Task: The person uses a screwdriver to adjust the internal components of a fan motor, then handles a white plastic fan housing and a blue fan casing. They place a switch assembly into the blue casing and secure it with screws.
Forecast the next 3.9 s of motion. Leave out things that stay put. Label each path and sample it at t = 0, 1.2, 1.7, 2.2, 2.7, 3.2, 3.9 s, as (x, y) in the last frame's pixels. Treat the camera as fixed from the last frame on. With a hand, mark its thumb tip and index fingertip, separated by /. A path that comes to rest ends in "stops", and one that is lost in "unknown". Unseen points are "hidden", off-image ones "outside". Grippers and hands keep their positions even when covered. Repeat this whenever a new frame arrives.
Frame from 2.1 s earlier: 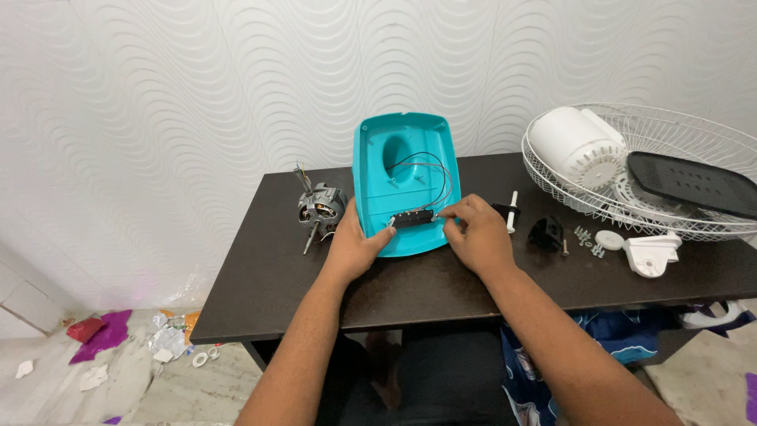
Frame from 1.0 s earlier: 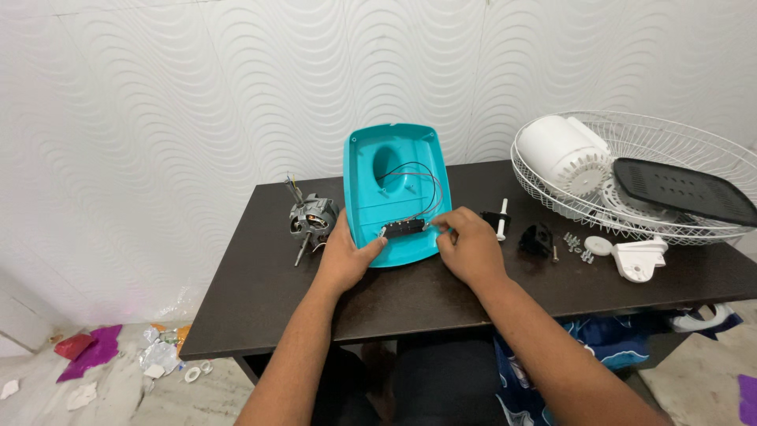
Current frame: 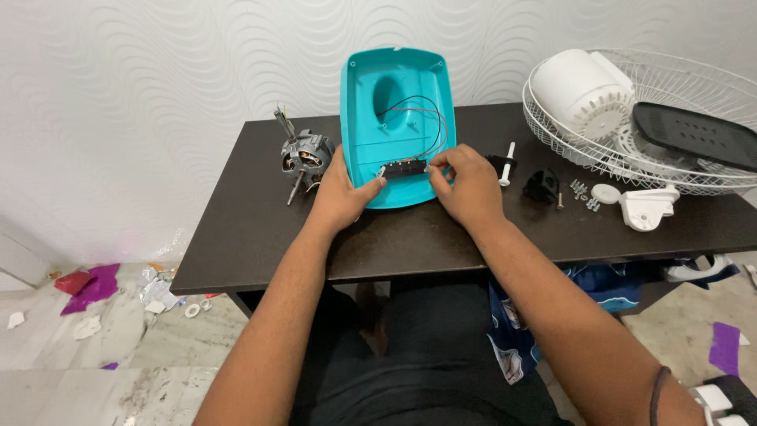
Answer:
small metal screw: hidden hidden hidden hidden (597, 203) (595, 201) (555, 190)
right hand: (431, 171)/(436, 167) (507, 170)/(500, 170) (619, 210)/(624, 203) (602, 213)/(602, 197) (600, 210)/(601, 198) (600, 211)/(601, 199) (563, 192)/(569, 191)

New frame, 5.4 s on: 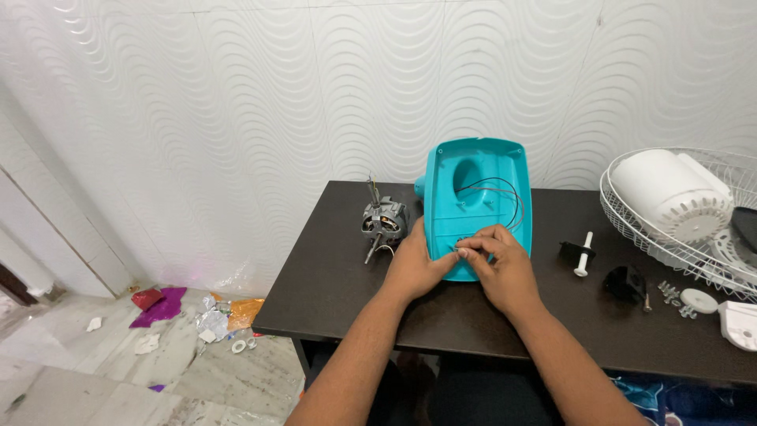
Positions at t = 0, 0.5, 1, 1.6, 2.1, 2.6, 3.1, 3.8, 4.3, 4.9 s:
left hand: (459, 253)/(436, 215) (439, 235)/(440, 214) (430, 228)/(443, 216) stops

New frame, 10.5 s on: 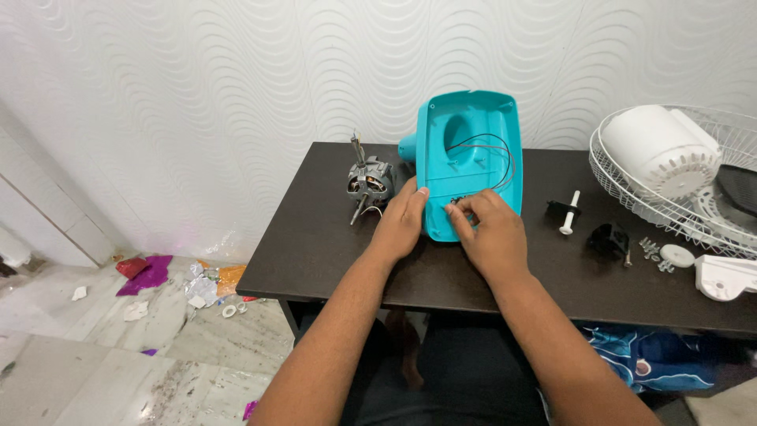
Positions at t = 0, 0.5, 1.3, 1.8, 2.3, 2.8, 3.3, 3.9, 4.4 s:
teal plastic fan base casing: (470, 163) (471, 164) (472, 164) (473, 163) (473, 165) (482, 165) (484, 157) stops
small metal screw: (448, 206) (450, 206) (451, 208) (454, 207) (457, 208) (462, 208) stops
left hand: (421, 190)/(432, 176) (423, 190)/(434, 177) (422, 190)/(434, 180) (423, 190)/(435, 179) (426, 188)/(427, 175) (426, 180)/(420, 167) (372, 184)/(368, 176) (349, 207)/(342, 204) (335, 200)/(325, 192)
right hand: (447, 211)/(458, 213) (451, 210)/(460, 213) (448, 212)/(456, 208) (452, 211)/(457, 207) (469, 206)/(470, 204) (516, 287)/(516, 277) (524, 290)/(514, 272) (499, 253)/(499, 230) (520, 309)/(526, 271)

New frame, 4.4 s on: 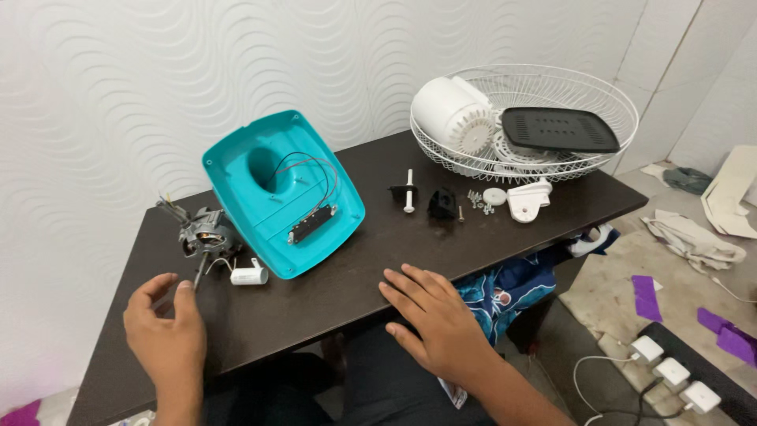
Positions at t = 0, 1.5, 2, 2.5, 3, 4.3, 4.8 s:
teal plastic fan base casing: (284, 193) (291, 194) (290, 223) (278, 202) (282, 205) (292, 210) (291, 212)
yellow-handled screwdriver: hidden (344, 265) (349, 282) (345, 294) (322, 309) (332, 264) (336, 263)
small metal screw: (335, 209) (345, 221) (337, 226) (333, 224) (332, 226) (340, 229) (340, 230)
small metal screw: (291, 239) (291, 250) (287, 257) (281, 255) (284, 255) (296, 254) (298, 255)
left hand: (184, 285)/(171, 280) (256, 227)/(247, 213) (250, 238)/(239, 221) (248, 236)/(237, 222) (254, 237)/(245, 224) (303, 257)/(258, 214) (311, 259)/(254, 214)
right hand: (391, 328)/(386, 289) (361, 294)/(361, 259) (332, 302)/(350, 276) (351, 313)/(345, 298) (348, 311)/(320, 296) (332, 267)/(333, 257) (334, 263)/(336, 254)

